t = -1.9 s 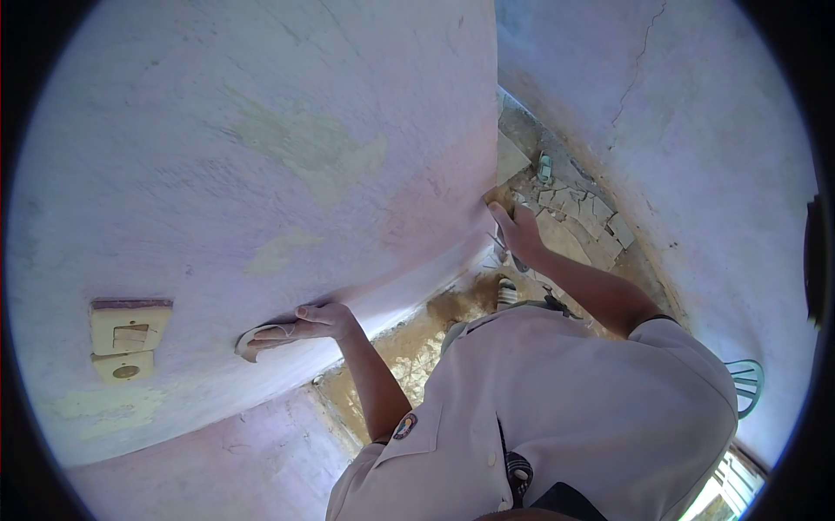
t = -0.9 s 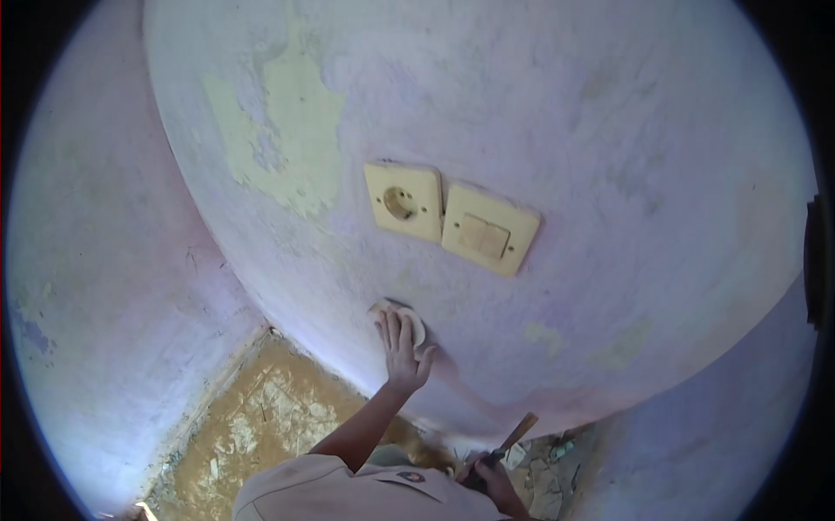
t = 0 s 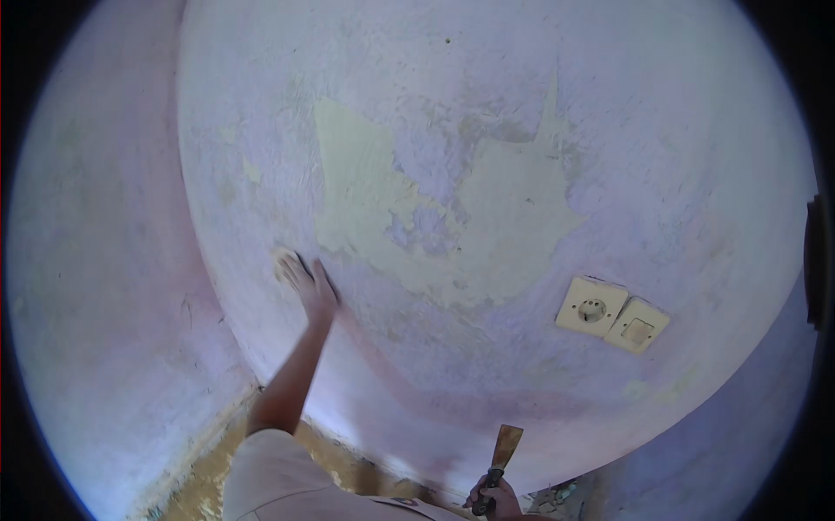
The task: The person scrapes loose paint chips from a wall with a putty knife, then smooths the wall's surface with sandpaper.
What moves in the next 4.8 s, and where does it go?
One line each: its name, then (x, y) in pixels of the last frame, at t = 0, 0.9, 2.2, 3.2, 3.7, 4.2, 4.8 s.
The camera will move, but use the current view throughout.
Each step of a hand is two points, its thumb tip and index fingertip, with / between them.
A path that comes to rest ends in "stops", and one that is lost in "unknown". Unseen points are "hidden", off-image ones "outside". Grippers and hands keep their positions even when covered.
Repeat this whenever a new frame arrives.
pale folded sandpaper: (287, 264) outside (735, 275) (775, 152) hidden hidden hidden
rusty putty knife with green-black handle: (497, 469) (511, 382) (606, 498) (709, 432) hidden hidden hidden
left hand: (316, 260)/(285, 255) (549, 50)/outside (706, 335)/(744, 313) (767, 201)/(784, 166) unknown
right hand: (479, 490)/(480, 483) (514, 427)/(545, 395) (620, 478)/(616, 460) (705, 432)/(708, 430) unknown

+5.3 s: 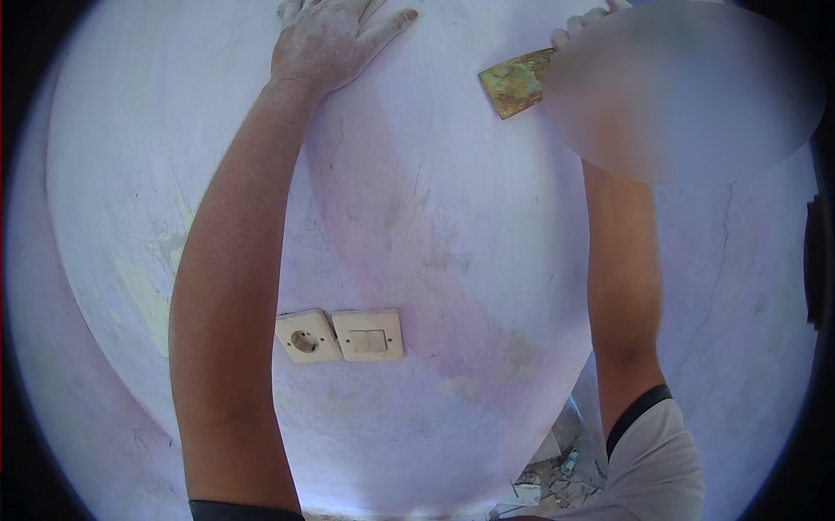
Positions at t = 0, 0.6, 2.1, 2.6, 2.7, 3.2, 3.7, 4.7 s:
rusty putty knife with green-black handle: (564, 65) (559, 79) (598, 101) (588, 102) (606, 101) (577, 100) (596, 94) (580, 100)
right hand: outside/(625, 36) (626, 15)/(626, 50) (670, 57)/(667, 95) (660, 50)/(659, 89) (685, 61)/(679, 94) (649, 45)/(650, 78) (661, 50)/(659, 85) (645, 44)/(645, 74)

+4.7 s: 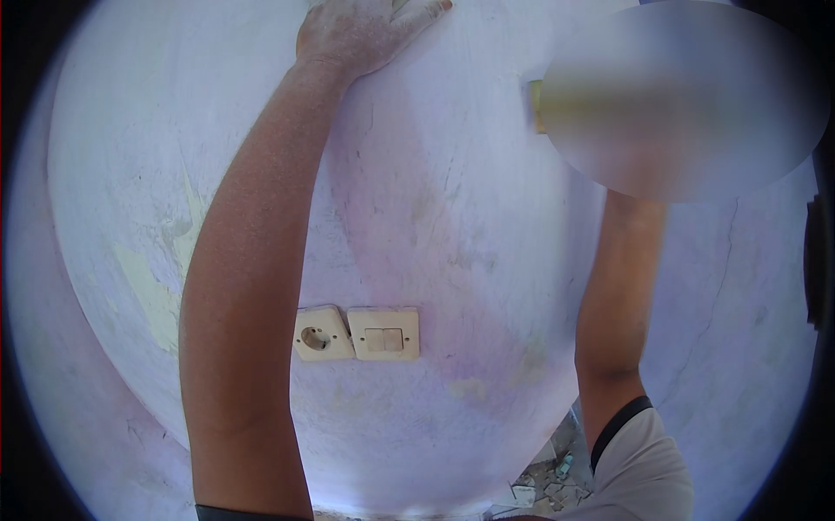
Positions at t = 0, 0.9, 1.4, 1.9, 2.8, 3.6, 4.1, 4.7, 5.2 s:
rusty putty knife with green-black handle: (617, 107) (624, 116) (616, 114) (606, 112) (620, 111) (630, 107) (602, 89) (630, 75) (608, 72)
right hand: (681, 60)/(678, 88) (702, 82)/(693, 117) (691, 79)/(682, 96) (678, 65)/(675, 95) (686, 60)/(685, 83) (690, 56)/(690, 81) (694, 61)/(686, 89) (701, 51)/(695, 74) (680, 38)/(679, 63)

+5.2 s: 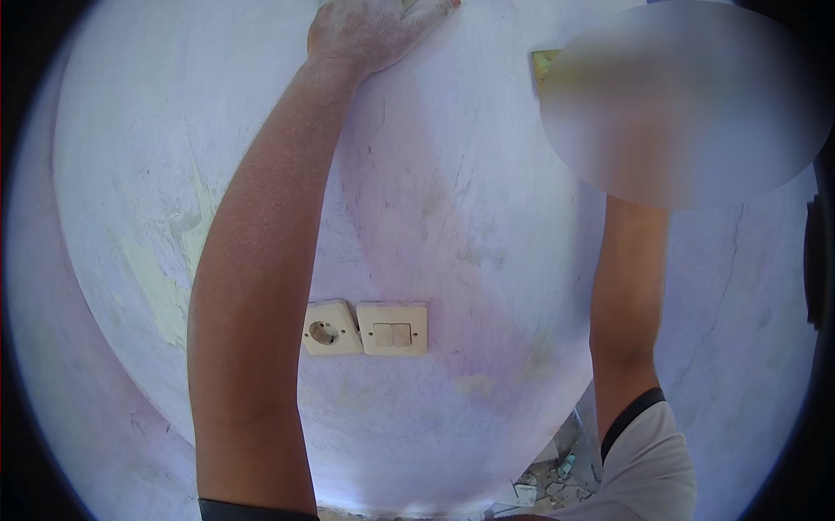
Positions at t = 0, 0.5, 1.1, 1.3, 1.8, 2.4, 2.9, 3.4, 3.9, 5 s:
rusty putty knife with green-black handle: (613, 70) (639, 66) (627, 60) (611, 71) (637, 74) (620, 65) (632, 70) (589, 76) (632, 84) (604, 83)
right hand: (681, 37)/(681, 61) (701, 43)/(698, 63) (698, 37)/(694, 68) (682, 35)/(682, 68) (695, 34)/(700, 60) (676, 15)/(684, 43) (683, 27)/(686, 57) (651, 23)/(658, 64) (697, 47)/(696, 77) (663, 36)/(665, 67)

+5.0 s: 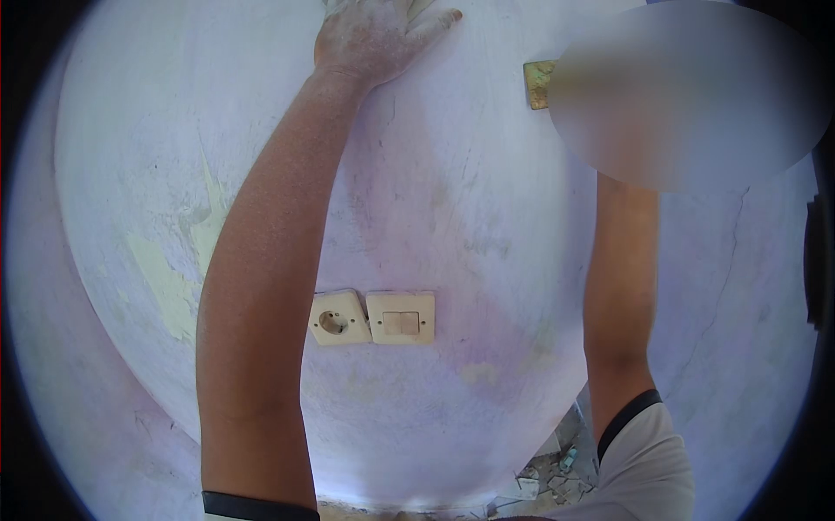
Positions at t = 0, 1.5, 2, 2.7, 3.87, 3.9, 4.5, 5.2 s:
pale folded sandpaper: hidden (374, 2) outside (500, 47) (271, 63) (269, 66) hidden hidden
rusty putty knife with green-black handle: (604, 78) (650, 242) (567, 455) (563, 450) (603, 41) (611, 42) (679, 106) (674, 93)
right hand: (660, 34)/(662, 63) (714, 217)/(703, 247) (575, 435)/(576, 441) (570, 431)/(573, 438) (657, 0)/(646, 24) (669, 4)/(661, 29) (719, 85)/(713, 108) (717, 73)/(713, 100)

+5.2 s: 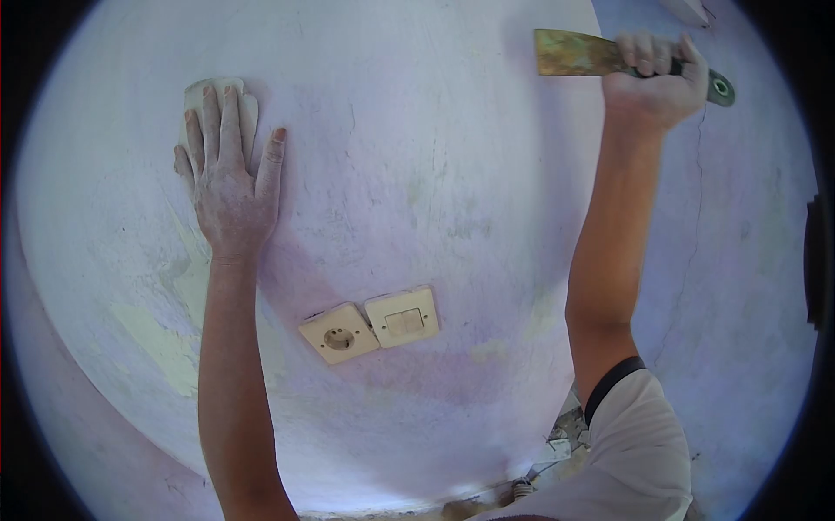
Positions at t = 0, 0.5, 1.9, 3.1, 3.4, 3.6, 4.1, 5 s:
rusty putty knife with green-black handle: (629, 60) (590, 54) (592, 58) (620, 65) (606, 62) (600, 63) (614, 61) (596, 61)
right hand: (671, 38)/(668, 62) (658, 30)/(656, 54) (655, 27)/(654, 53) (669, 35)/(660, 55) (663, 28)/(652, 55) (653, 25)/(644, 52) (668, 29)/(658, 54) (641, 21)/(637, 47)

